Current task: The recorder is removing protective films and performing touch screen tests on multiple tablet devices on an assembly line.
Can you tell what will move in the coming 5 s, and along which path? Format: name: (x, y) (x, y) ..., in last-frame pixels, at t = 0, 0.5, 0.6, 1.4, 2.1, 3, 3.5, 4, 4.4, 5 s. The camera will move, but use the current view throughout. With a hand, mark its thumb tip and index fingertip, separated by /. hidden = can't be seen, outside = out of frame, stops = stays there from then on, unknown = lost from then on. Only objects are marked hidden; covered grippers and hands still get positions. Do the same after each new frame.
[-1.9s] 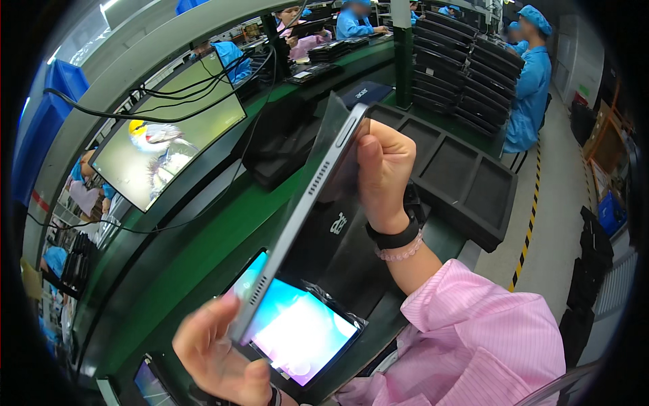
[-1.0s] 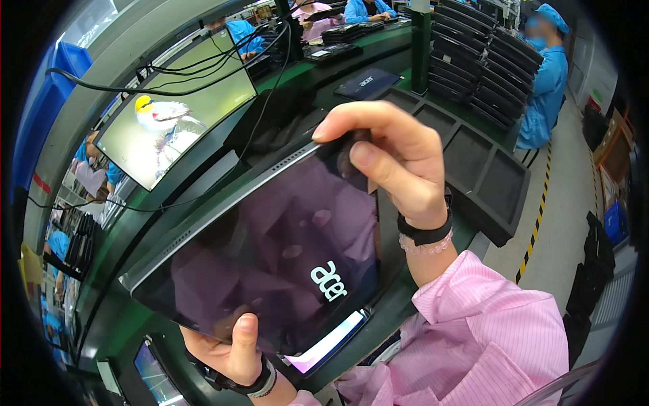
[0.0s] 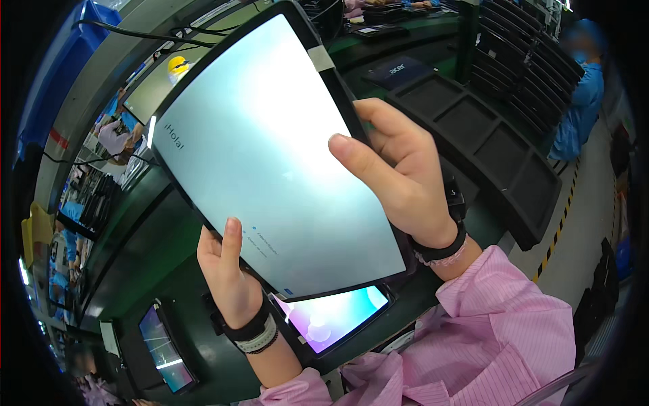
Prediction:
dark gray Acer tablet: (279, 167) (223, 204) (231, 202) (173, 261) (284, 194) (390, 214) (373, 225) stops
clear protective film: hidden hidden (246, 178) (260, 186) hidden hidden hidden hidden hidden hidden
left hand: (229, 221)/(231, 203) (185, 228)/(199, 213) (198, 222)/(212, 214) (235, 239)/(245, 232) (240, 205)/(244, 192) (277, 218)/(286, 213) (226, 234)/(242, 222) (215, 235)/(229, 216) (218, 233)/(229, 209) (221, 229)/(230, 205)
right hand: (336, 142)/(326, 127) (324, 254)/(347, 254) (320, 247)/(343, 261) (337, 143)/(361, 169) (376, 129)/(359, 123) (469, 211)/(464, 189) (419, 144)/(411, 135) (438, 203)/(395, 142) unknown

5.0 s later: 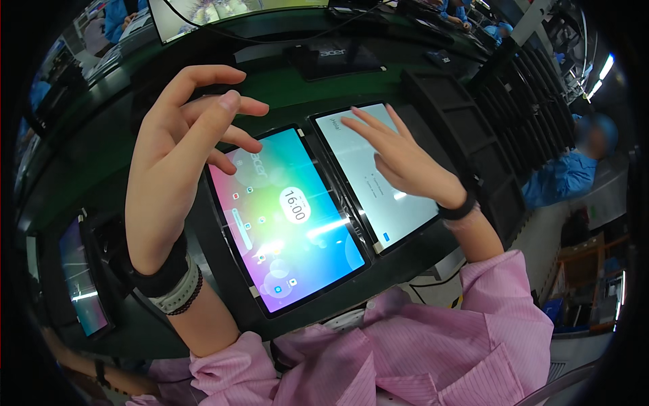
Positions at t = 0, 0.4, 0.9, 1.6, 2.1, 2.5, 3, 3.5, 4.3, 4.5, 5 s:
left hand: (229, 94)/(242, 78) (235, 97)/(245, 84) (204, 96)/(219, 82) (166, 99)/(183, 86) (159, 94)/(180, 81) (140, 101)/(165, 85) unknown
right hand: (383, 153)/(349, 121) (356, 123)/(324, 116) (413, 124)/(412, 103) (412, 139)/(404, 124) (388, 119)/(383, 108) unknown

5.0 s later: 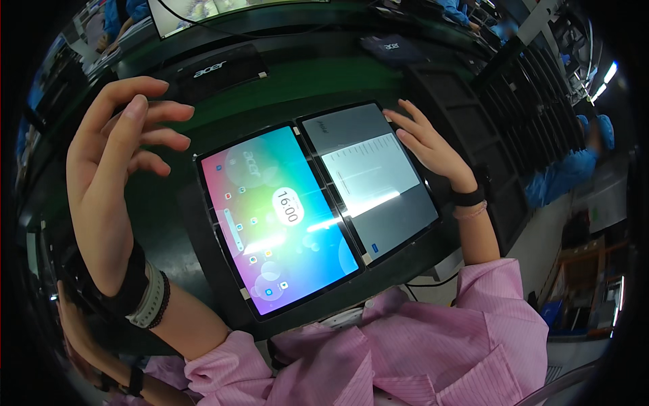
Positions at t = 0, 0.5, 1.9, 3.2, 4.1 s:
right hand: (398, 137)/(388, 113) (371, 143)/(357, 121) (383, 310)/(317, 292) (402, 130)/(389, 113) (369, 150)/(352, 135)

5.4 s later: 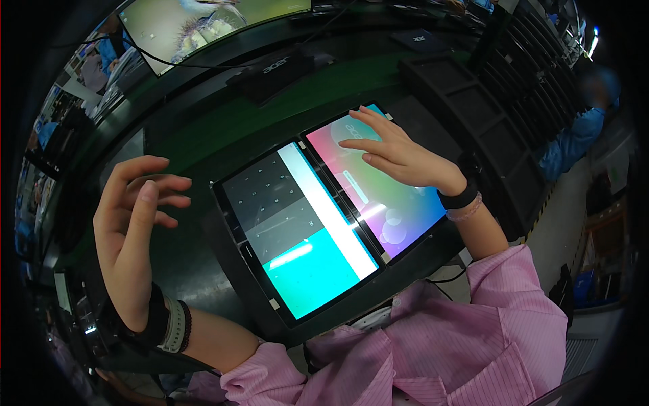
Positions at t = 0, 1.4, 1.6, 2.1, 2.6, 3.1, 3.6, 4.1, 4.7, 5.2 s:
left hand: (147, 181)/(164, 160) (195, 193)/(200, 170) (219, 193)/(223, 170) (241, 194)/(244, 171) (303, 155)/(310, 140) (307, 146)/(309, 107) (275, 254)/(225, 190) (311, 344)/(220, 284) (306, 317)/(212, 289) (307, 318)/(215, 293)

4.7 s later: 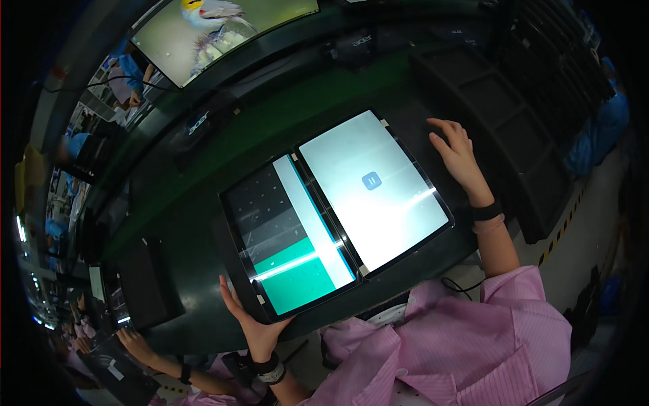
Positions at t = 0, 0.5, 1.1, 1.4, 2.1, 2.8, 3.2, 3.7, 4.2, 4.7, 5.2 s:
left hand: (299, 313)/(217, 283) (300, 315)/(219, 286) (324, 315)/(313, 296) (325, 316)/(314, 298) (305, 319)/(289, 300) (297, 323)/(274, 304) (300, 320)/(284, 300) (299, 319)/(280, 299) (284, 264)/(281, 241) (290, 257)/(287, 230) (276, 314)/(275, 295)
right hand: (431, 137)/(431, 122) (436, 141)/(433, 125) (428, 248)/(412, 244) (427, 248)/(411, 244) (419, 251)/(403, 248) (427, 235)/(411, 228) (437, 218)/(420, 211) (440, 212)/(424, 206) (467, 177)/(446, 171) stops

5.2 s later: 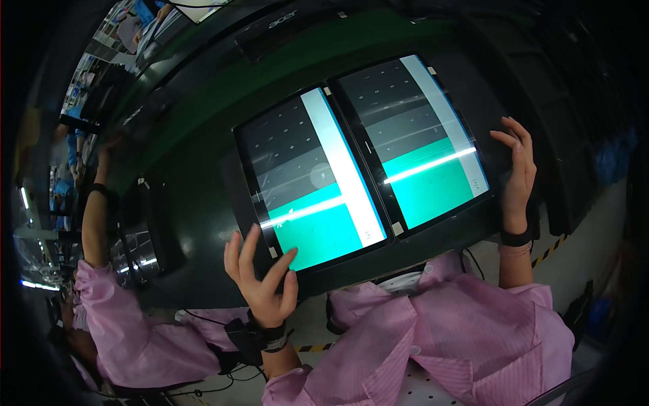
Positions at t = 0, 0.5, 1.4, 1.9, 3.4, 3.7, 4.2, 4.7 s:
left hand: (288, 272)/(289, 248) (298, 271)/(286, 237) (284, 132)/(291, 117) (284, 132)/(286, 111) (309, 283)/(304, 260) (320, 280)/(313, 255) (323, 284)/(306, 257) (311, 274)/(252, 249)
right hand: (518, 144)/(494, 132) (513, 140)/(492, 130) (427, 73)/(413, 79) (422, 73)/(406, 74) (457, 221)/(439, 214) (460, 218)/(443, 209) (466, 222)/(449, 209) (495, 170)/(494, 143)

